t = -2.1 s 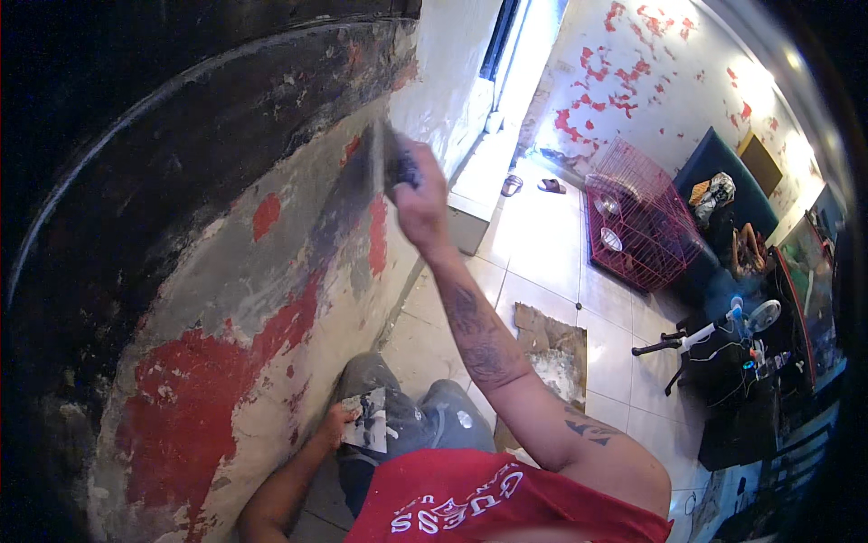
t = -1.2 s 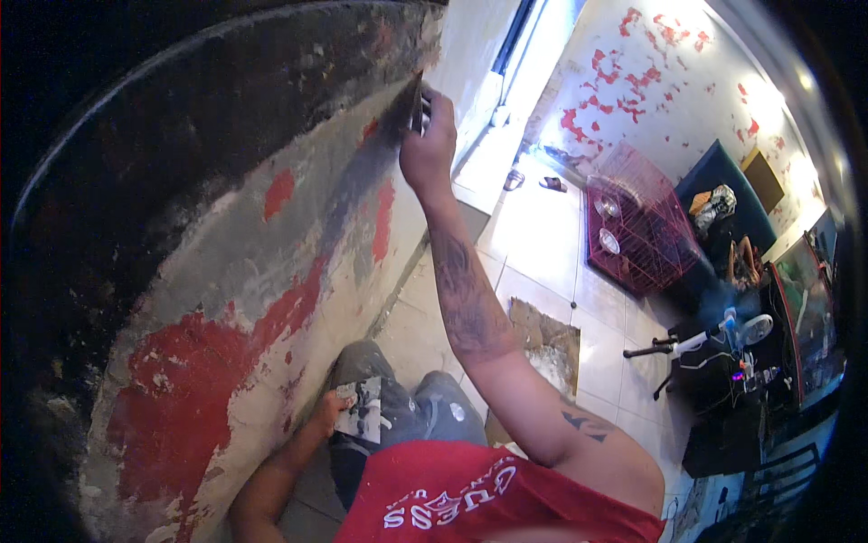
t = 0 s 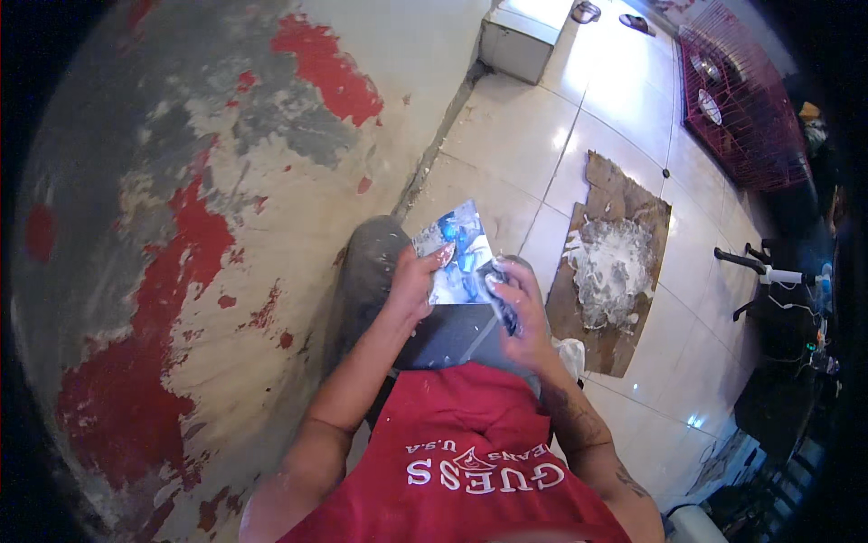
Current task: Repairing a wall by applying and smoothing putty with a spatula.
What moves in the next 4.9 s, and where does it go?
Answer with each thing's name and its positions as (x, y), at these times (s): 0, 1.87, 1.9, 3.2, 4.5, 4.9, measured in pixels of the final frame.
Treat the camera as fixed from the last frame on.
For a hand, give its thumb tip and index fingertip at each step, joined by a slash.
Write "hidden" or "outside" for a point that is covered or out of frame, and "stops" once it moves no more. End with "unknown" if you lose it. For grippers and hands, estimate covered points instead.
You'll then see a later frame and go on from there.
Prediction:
metal putty scraper with dark blue grip: (496, 292) (612, 298) (611, 297) (592, 286) (561, 247) (493, 226)
wide steel scraper blade smeared with putty: (454, 254) (428, 269) (427, 271) (437, 266) (417, 261) (468, 242)
left hand: (450, 250)/(452, 234) (416, 259)/(425, 244) (416, 259)/(425, 244) (427, 254)/(435, 238) (401, 246)/(409, 228) (459, 216)/(463, 213)
right hand: (505, 312)/(497, 280) (609, 301)/(611, 297) (612, 298)/(614, 295) (601, 293)/(601, 286) (564, 272)/(553, 240) (518, 245)/(490, 223)

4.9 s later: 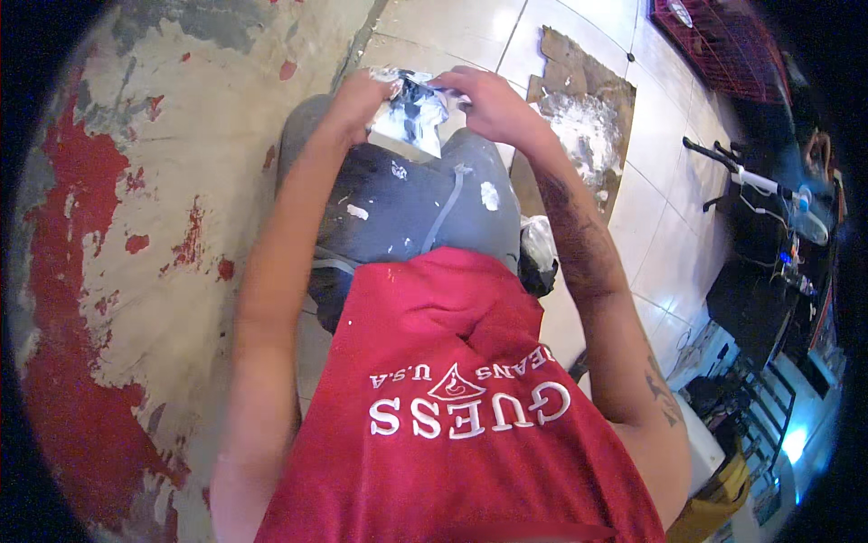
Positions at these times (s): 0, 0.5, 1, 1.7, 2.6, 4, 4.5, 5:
metal putty scraper with dark blue grip: (437, 90) (436, 116) (518, 115) (519, 130) (393, 144) (490, 107) (388, 165) (385, 148)
wide steel scraper blade smeared with putty: (408, 114) (402, 87) (420, 96) (390, 119) (354, 103) (349, 93) (332, 87) (348, 99)
left hand: (394, 86)/(399, 83) (406, 70)/(406, 75) (399, 84)/(405, 81) (364, 103)/(372, 85) (345, 108)/(343, 102) (335, 81)/(336, 69) (319, 78)/(315, 70) (329, 88)/(326, 82)
right hand: (469, 108)/(432, 86) (449, 126)/(435, 100) (509, 139)/(505, 102) (531, 157)/(501, 125) (448, 153)/(391, 141) (500, 124)/(464, 93) (444, 169)/(400, 155) (452, 138)/(408, 131)

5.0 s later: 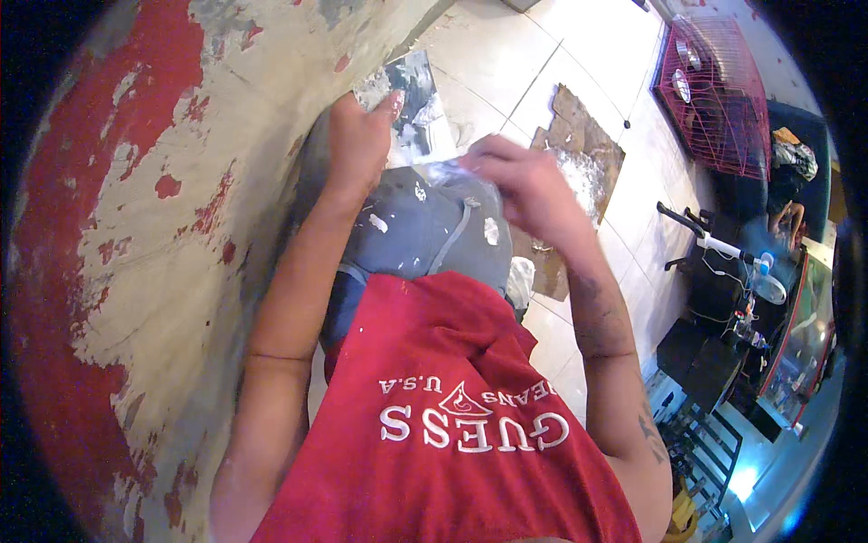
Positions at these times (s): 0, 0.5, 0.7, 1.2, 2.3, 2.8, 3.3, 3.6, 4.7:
metal putty scraper with dark blue grip: (442, 170) (437, 180) (509, 129) (516, 151) (561, 151) (526, 154) (492, 196) (485, 156) (536, 198)
wide steel scraper blade smeared with putty: (411, 111) (411, 107) (423, 112) (416, 124) (456, 111) (422, 104) (413, 89) (431, 121) (379, 134)
left hand: (399, 95)/(394, 87) (402, 89)/(396, 79) (409, 94)/(408, 84) (391, 103)/(400, 89) (450, 94)/(459, 94) (413, 88)/(410, 77) (404, 75)/(401, 64) (423, 106)/(434, 97) (366, 120)/(370, 106)
right hand: (503, 178)/(471, 161) (497, 191)/(458, 175) (540, 162)/(510, 134) (528, 173)/(511, 138) (552, 172)/(562, 138) (532, 182)/(524, 144) (519, 214)/(501, 181) (500, 193)/(495, 158) (547, 231)/(558, 168)

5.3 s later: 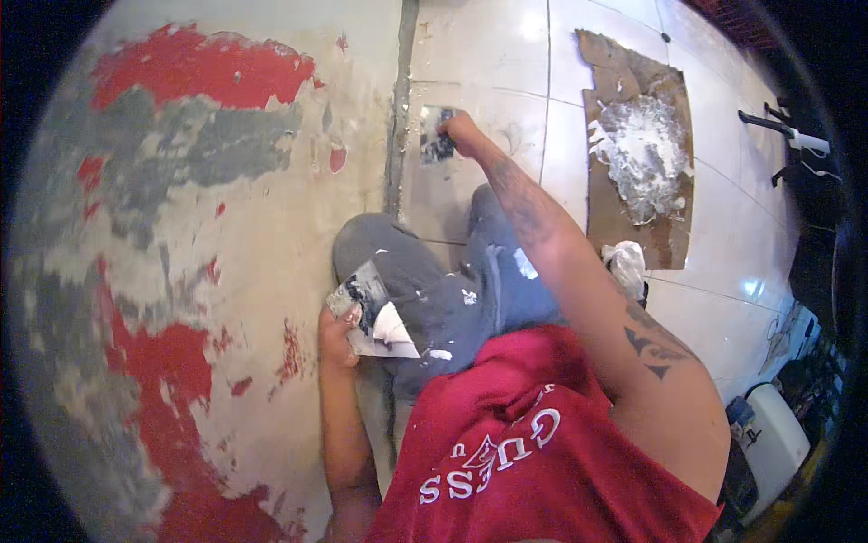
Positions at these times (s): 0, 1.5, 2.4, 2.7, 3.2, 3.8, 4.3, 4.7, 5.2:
metal putty scraper with dark blue grip: (435, 134) (399, 129) (401, 124) (381, 119) (394, 117) (393, 119) (385, 119) (375, 114) (401, 119)
wide steel scraper blade smeared with putty: (373, 314) (377, 330) (377, 328) (373, 336) (376, 332) (375, 335) (371, 332) (374, 336) (374, 328)
left hand: (358, 308)/(358, 284) (360, 323)/(360, 306) (359, 327)/(362, 307) (359, 330)/(362, 310) (357, 331)/(361, 314) (352, 335)/(359, 317) (356, 323)/(355, 303) stops
right hand: (440, 127)/(435, 121) (403, 106)/(399, 96) (399, 105)/(396, 95) (385, 119)/(383, 106) (393, 106)/(392, 95) (393, 104)/(393, 97) (388, 105)/(390, 98) (377, 111)/(379, 98) (398, 99)/(399, 93)

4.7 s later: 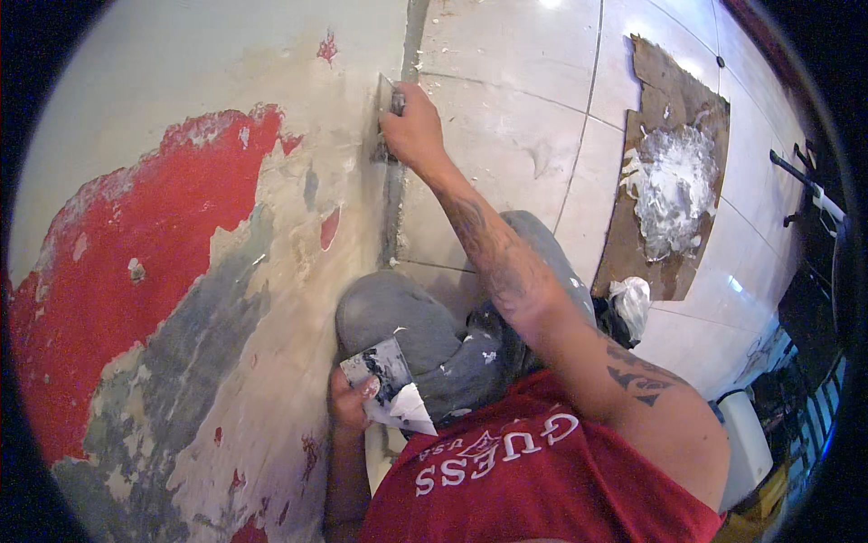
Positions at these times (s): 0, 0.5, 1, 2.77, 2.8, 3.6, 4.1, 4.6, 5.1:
metal putty scraper with dark blue grip: (388, 111) (416, 109) (391, 105) (420, 161) (444, 160) (586, 285) (519, 320) (477, 162) (411, 134)
wide steel scraper blade smeared with putty: (388, 386) (390, 384) (391, 381) (390, 371) (395, 367) (465, 339) (445, 259) (387, 340) (394, 342)
left hand: (371, 381)/(371, 358) (368, 384)/(371, 360) (374, 378)/(372, 357) (371, 369)/(369, 343) (373, 366)/(370, 337) (441, 340)/(435, 311) (446, 273)/(434, 262) (376, 337)/(365, 315) (383, 343)/(381, 324)
right hand: (392, 110)/(394, 90) (415, 86)/(415, 76) (391, 105)/(393, 81) (439, 146)/(429, 100) (470, 161)/(459, 104) (606, 300)/(578, 289) (548, 339)/(505, 335) (479, 161)/(466, 128) (408, 128)/(404, 117)

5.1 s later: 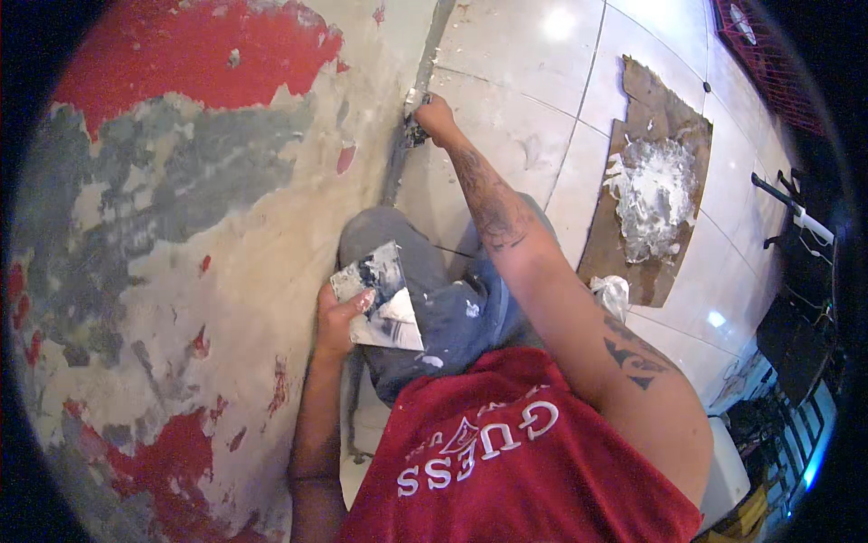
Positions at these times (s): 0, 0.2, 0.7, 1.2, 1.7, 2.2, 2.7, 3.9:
metal putty scraper with dark blue grip: (415, 122) (409, 121) (388, 120) (410, 99) (398, 138) (402, 119) (425, 134) (389, 133)
right hand: (414, 116)/(411, 107) (407, 111)/(406, 104) (388, 133)/(392, 107) (413, 116)/(417, 91) (405, 146)/(406, 125) (404, 106)/(408, 102) (421, 126)/(422, 116) (397, 140)/(398, 117)

